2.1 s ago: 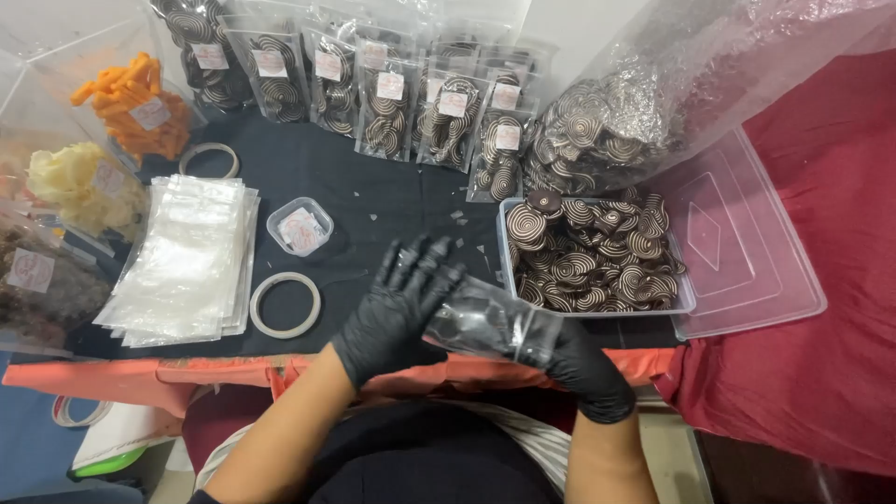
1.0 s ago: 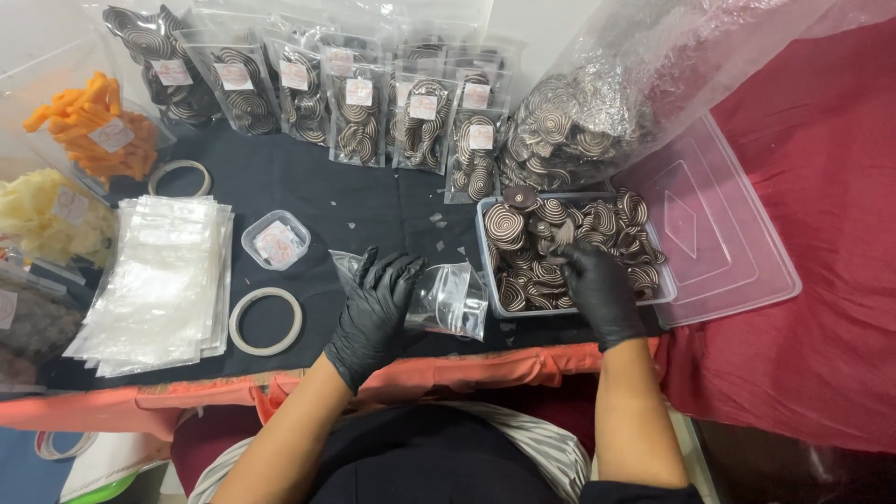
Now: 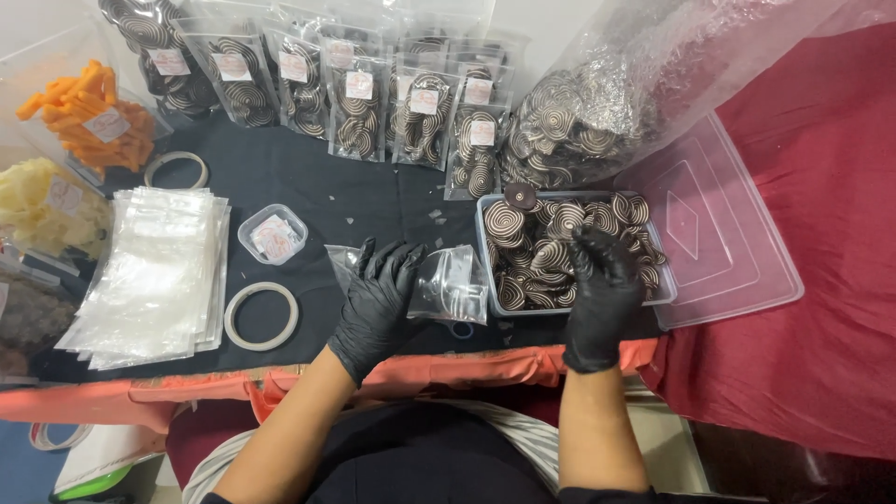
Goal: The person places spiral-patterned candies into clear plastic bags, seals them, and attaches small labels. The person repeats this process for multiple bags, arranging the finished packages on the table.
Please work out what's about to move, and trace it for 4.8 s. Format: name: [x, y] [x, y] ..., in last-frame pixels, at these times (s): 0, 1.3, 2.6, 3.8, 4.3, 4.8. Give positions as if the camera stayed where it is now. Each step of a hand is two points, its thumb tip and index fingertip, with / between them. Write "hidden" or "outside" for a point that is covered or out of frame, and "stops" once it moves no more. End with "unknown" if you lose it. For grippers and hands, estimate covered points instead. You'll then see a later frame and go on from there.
clear plastic zip bag: [416, 281] [431, 280] [424, 275] [443, 295] [464, 293] [456, 309]
spiral-patterned candy: hidden hidden hidden [467, 292] [483, 277] [447, 292]
left hand: [435, 324]/[430, 245] [458, 325]/[441, 243] [459, 309]/[435, 236] [442, 338]/[406, 234] [412, 292]/[414, 283] [422, 295]/[421, 295]
right hand: [563, 242]/[579, 236] [579, 191]/[591, 166] [503, 291]/[497, 251] [490, 291]/[496, 272] [515, 282]/[541, 230] [497, 297]/[496, 256]

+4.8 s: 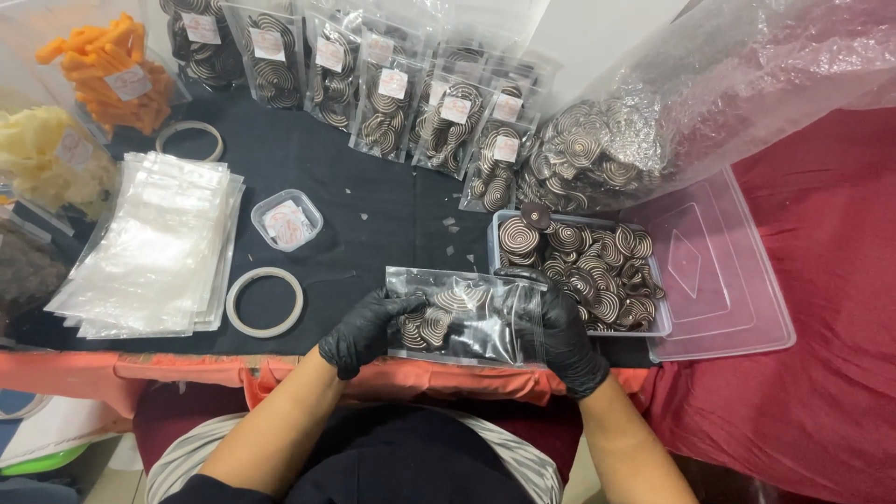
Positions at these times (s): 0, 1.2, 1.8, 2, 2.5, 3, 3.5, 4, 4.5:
clear plastic zip bag: [466, 316] [440, 253] [453, 259] [454, 259] [453, 265] [455, 270] [457, 266] [460, 289] [461, 280]
spiral-patterned candy: [459, 298] [406, 245] [421, 248] [423, 248] [423, 251] [425, 251] [427, 249] [434, 266] [436, 261]
spiral-patterned candy: hidden hidden hidden [575, 262] [518, 273] [469, 285] [471, 281] [475, 306] [474, 300]
left hand: [434, 299]/[431, 298] [399, 266]/[404, 251] [418, 266]/[423, 250] [426, 261]/[428, 249] [420, 269]/[424, 257] [418, 268]/[427, 252] [428, 264]/[433, 248] [425, 278]/[429, 268] [421, 275]/[422, 269]
right hand: [510, 309]/[512, 269] [579, 281]/[575, 265] [556, 298]/[560, 289] [580, 267]/[582, 259] [538, 275]/[540, 240] [593, 257]/[574, 250] [570, 278]/[576, 251] [535, 287]/[537, 263] [515, 291]/[520, 271]

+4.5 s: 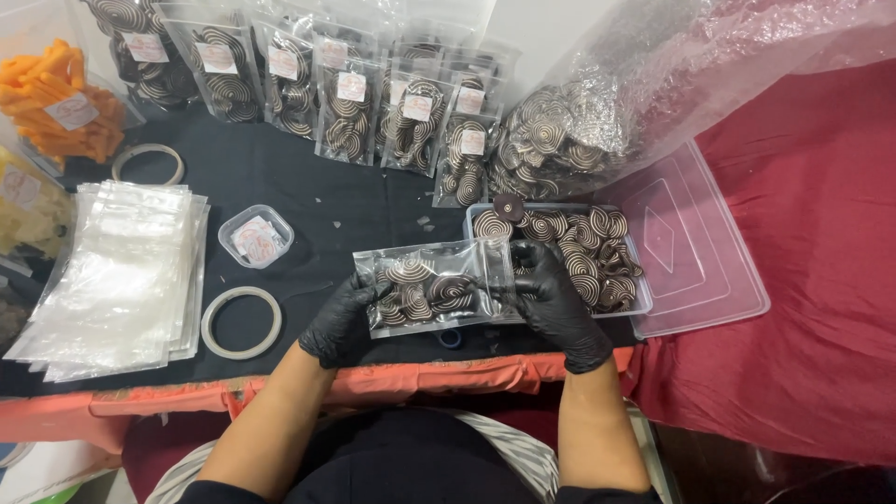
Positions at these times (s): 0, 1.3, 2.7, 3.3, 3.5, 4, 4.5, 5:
clear plastic zip bag: [437, 286] [434, 281] [463, 353] [456, 359] [447, 338] [420, 299] stops
left hand: [397, 284]/[398, 277] [393, 281]/[395, 274] [450, 377]/[467, 353] [455, 369]/[465, 343] [458, 356]/[467, 324] [423, 312]/[425, 280] [423, 312]/[424, 279] [426, 312]/[429, 274]
right hand: [491, 292]/[494, 271] [551, 269]/[559, 256] [476, 320]/[480, 305] [460, 348]/[454, 350] [495, 292]/[487, 288] [530, 299]/[525, 276] [528, 276]/[524, 254] [563, 253]/[563, 245]

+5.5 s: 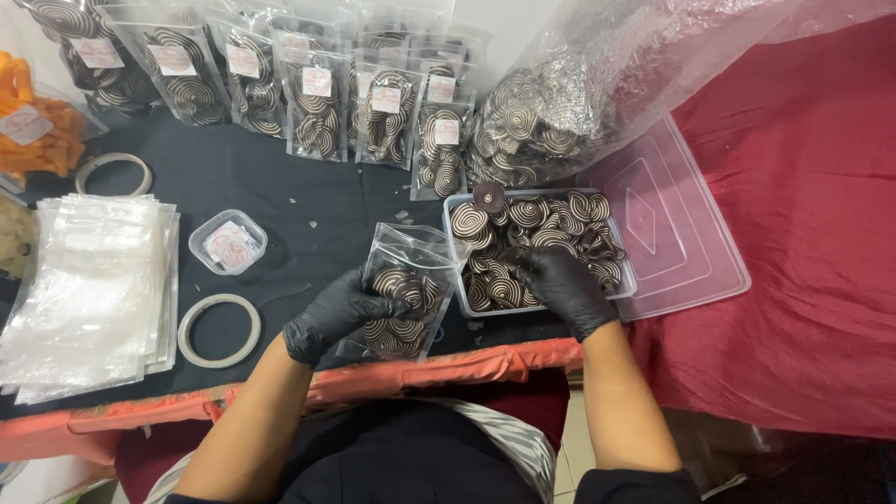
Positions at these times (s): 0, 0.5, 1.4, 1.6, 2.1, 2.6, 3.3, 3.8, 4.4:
clear plastic zip bag: [402, 294] [409, 297] [433, 336] [434, 347] [428, 345] [425, 342] [428, 363] [407, 332] [401, 328]
left hand: [408, 311]/[409, 275] [412, 312]/[414, 275] [449, 341]/[461, 304] [452, 356]/[463, 330] [441, 347]/[449, 322] [439, 356]/[449, 314] [434, 364]/[442, 342] [416, 335]/[417, 313] [413, 332]/[414, 307]
right hand: [515, 278]/[513, 272] [532, 242]/[532, 219] [468, 296]/[462, 272] [443, 295]/[442, 276] [455, 309]/[454, 296] [434, 304]/[420, 268] [440, 323]/[434, 309] [522, 272]/[519, 264] [492, 260]/[487, 248]

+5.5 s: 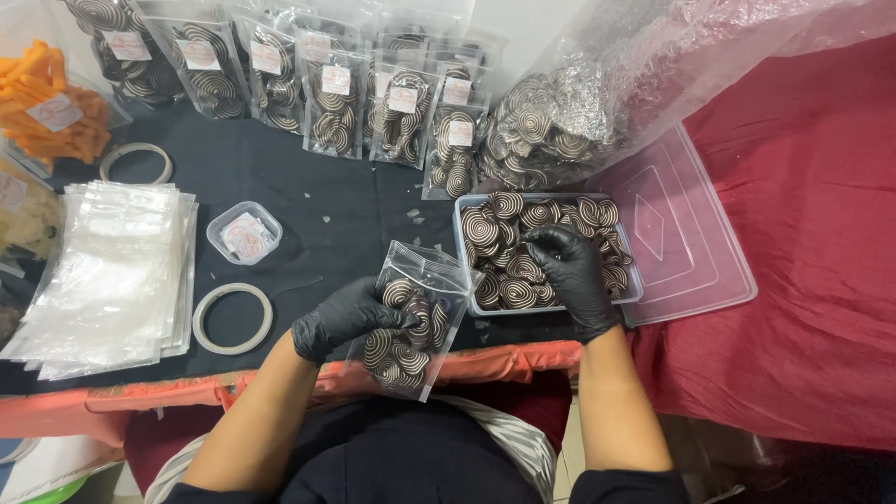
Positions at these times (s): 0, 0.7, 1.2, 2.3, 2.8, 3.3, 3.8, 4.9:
clear plastic zip bag: [414, 321] [427, 350] [418, 337] [412, 344] [406, 340] [403, 339] [377, 319] [358, 224]
left hand: [427, 327]/[430, 303] [441, 352]/[451, 327] [438, 337]/[443, 308] [431, 287]/[426, 293] [429, 287]/[423, 285] [425, 283]/[421, 280] [385, 261]/[382, 261] [372, 311]/[378, 283]
right hand: [526, 245]/[525, 234] [466, 303]/[466, 295] [451, 312]/[450, 302] [440, 305]/[440, 289] [440, 301]/[441, 288] [414, 297]/[415, 286] [416, 267]/[416, 262] [296, 219]/[294, 208]

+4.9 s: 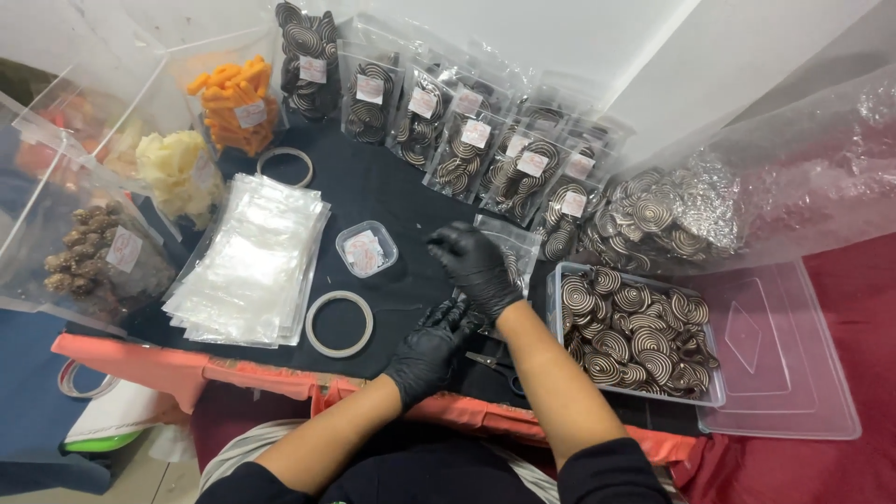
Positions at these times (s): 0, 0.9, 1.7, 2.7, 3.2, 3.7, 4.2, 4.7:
small white paper label: hidden [395, 261] [424, 330] [424, 330] [424, 330] [430, 331] [431, 322] [424, 324]
left hand: [468, 347]/[478, 322] [469, 354]/[475, 324] [354, 355]/[356, 331] [405, 324]/[399, 322] [413, 319]/[395, 315] [431, 335]/[410, 317] [434, 325]/[411, 319] [408, 330]/[390, 313]
right hand: [426, 249]/[428, 239] [406, 260]/[408, 235] [432, 314]/[437, 303] [443, 329]/[447, 332] [445, 328]/[451, 333] [442, 325]/[452, 333] [413, 365]/[417, 340] [410, 363]/[413, 327]

